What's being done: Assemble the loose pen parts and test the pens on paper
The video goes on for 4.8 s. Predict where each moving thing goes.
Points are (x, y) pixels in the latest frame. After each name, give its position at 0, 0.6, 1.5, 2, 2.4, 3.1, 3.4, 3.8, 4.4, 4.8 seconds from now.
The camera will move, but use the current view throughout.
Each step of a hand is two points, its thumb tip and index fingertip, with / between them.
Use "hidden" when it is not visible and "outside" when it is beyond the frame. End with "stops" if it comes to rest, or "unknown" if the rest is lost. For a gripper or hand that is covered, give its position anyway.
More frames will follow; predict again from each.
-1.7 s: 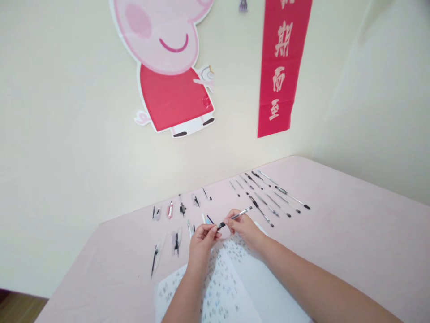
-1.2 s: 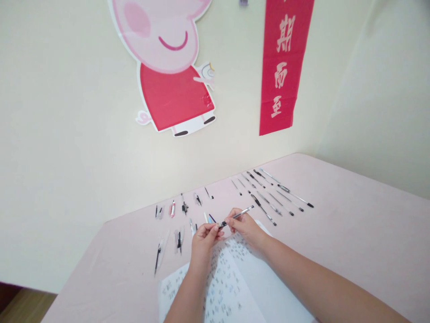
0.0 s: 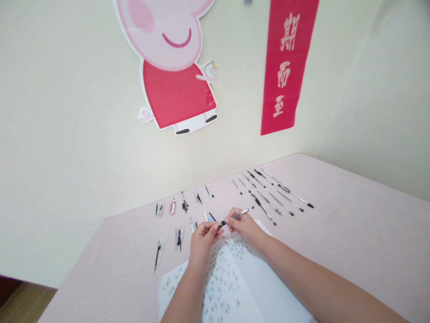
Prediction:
clear gel pen with black grip: (235, 216) (221, 215) (225, 198) (232, 191) (232, 188) stops
clear pen barrel: (204, 194) (204, 194) (204, 194) (204, 194) (204, 194) (204, 194) (204, 194) (204, 194) (203, 195) (212, 202)
thin black ink refill: (208, 191) (208, 191) (208, 191) (208, 191) (208, 191) (208, 191) (208, 191) (208, 191) (205, 191) (214, 199)
left hand: (219, 224)/(217, 226) (207, 219)/(208, 221) (206, 221)/(197, 211) (217, 228)/(215, 215) (217, 229)/(217, 216) (222, 232)/(227, 228) (225, 236)/(232, 234) stops
right hand: (225, 219)/(230, 222) (233, 205)/(233, 206) (239, 209)/(238, 211) (242, 198)/(242, 197) (236, 196)/(238, 195) (229, 207)/(231, 204) (230, 213)/(230, 214) (223, 206)/(223, 207) (207, 203)/(206, 201) (218, 212)/(216, 211)

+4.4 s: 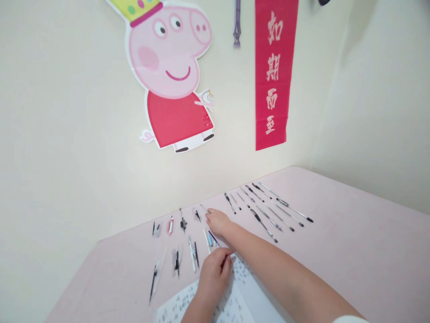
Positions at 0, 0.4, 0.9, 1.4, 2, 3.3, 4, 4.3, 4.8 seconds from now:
clear pen barrel: (203, 212) (212, 220) (216, 222) (213, 237) (203, 242) (199, 246) (195, 243) stops
thin black ink refill: (204, 208) (213, 216) (217, 217) (218, 216) (218, 217) (216, 225) (216, 228) (218, 233) (221, 240)
left hand: (228, 257)/(236, 255) (227, 258)/(235, 255) (223, 252)/(230, 249) (211, 240)/(210, 235) (210, 240)/(213, 242) (207, 241)/(210, 241) (195, 239)/(199, 241) stops
right hand: (207, 220)/(205, 218) (218, 230)/(217, 228) (224, 232)/(220, 230) (218, 236)/(215, 234) (215, 236)/(213, 232) (233, 227)/(232, 227) (236, 239)/(233, 239) (243, 241)/(237, 242) (248, 242)/(243, 245)

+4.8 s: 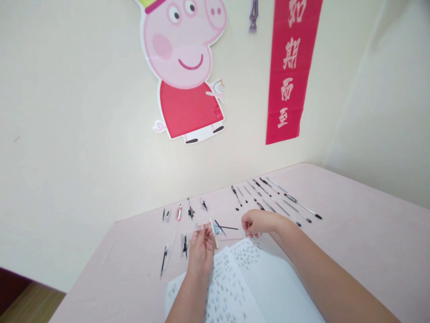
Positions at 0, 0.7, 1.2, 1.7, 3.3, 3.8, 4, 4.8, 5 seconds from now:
clear pen barrel: (202, 228) (201, 229) (211, 231) (215, 232) (207, 229) stops
thin black ink refill: (228, 227) (225, 228) (209, 231) (212, 231) (205, 229) (201, 230) (201, 230) hidden hidden
small black pen end cap: (237, 209) (237, 209) (237, 209) (237, 209) (235, 219) (231, 220) (226, 226) stops
left hand: (205, 226)/(205, 228) (211, 225)/(210, 226) (223, 232)/(221, 228) (225, 233)/(223, 230) (215, 227)/(215, 226) stops
right hand: (253, 232)/(248, 234) (247, 231)/(245, 234) (233, 234)/(236, 235) (231, 238)/(234, 236) (236, 220)/(234, 225) (236, 222)/(230, 221) (231, 227)/(225, 227) (227, 226)/(223, 227) (227, 226)/(222, 227)

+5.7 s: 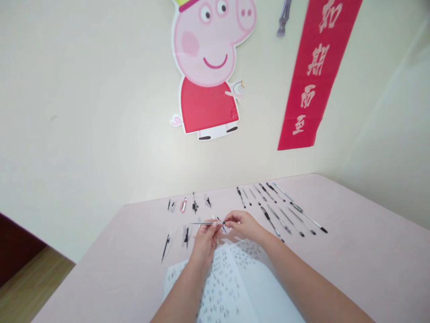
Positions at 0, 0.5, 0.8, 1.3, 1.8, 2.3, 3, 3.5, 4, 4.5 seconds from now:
right hand: (227, 224)/(224, 224) (227, 225)/(225, 225) (228, 225)/(226, 226) (227, 224)/(227, 227) (227, 219)/(231, 230) (226, 223)/(228, 228) stops

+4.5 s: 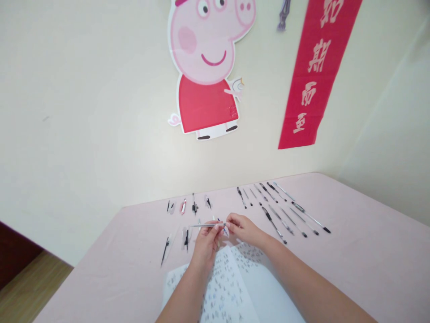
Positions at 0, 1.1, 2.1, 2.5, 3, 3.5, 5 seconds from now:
clear pen barrel: (209, 225) (208, 226) (208, 227) (208, 225) (208, 225) (208, 225) (230, 229)
left hand: (219, 225)/(217, 223) (219, 226)/(217, 223) (220, 226)/(218, 223) (220, 226)/(218, 223) (220, 226)/(217, 223) (220, 226)/(218, 223) (236, 237)/(234, 246)
right hand: (226, 225)/(228, 228) (225, 225)/(227, 229) (226, 222)/(230, 233) (226, 225)/(228, 231) (225, 226)/(227, 230) (225, 226)/(229, 233) (234, 229)/(220, 221)

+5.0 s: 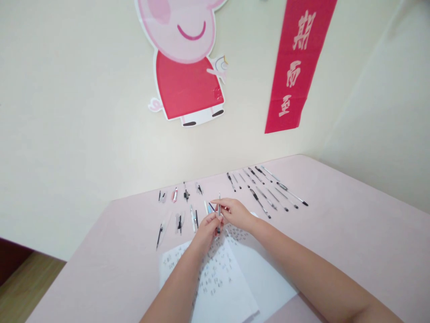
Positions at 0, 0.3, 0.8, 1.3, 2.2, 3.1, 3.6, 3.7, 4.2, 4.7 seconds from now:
clear pen barrel: (219, 211) (229, 213) (241, 220) (243, 228) (236, 230) stops
small black pen end cap: hidden hidden hidden (255, 220) (245, 222) stops
paper sheet covered in handwriting: (209, 281) (209, 281) (203, 289) (197, 296) (195, 293) stops
left hand: (224, 217)/(223, 224) (221, 214)/(228, 225) (225, 240)/(230, 243) (215, 254)/(228, 249) (211, 252)/(224, 251) stops
right hand: (222, 210)/(209, 204) (228, 208)/(226, 206) (234, 215)/(230, 222) (230, 237)/(232, 239) (229, 241)/(228, 242) stops

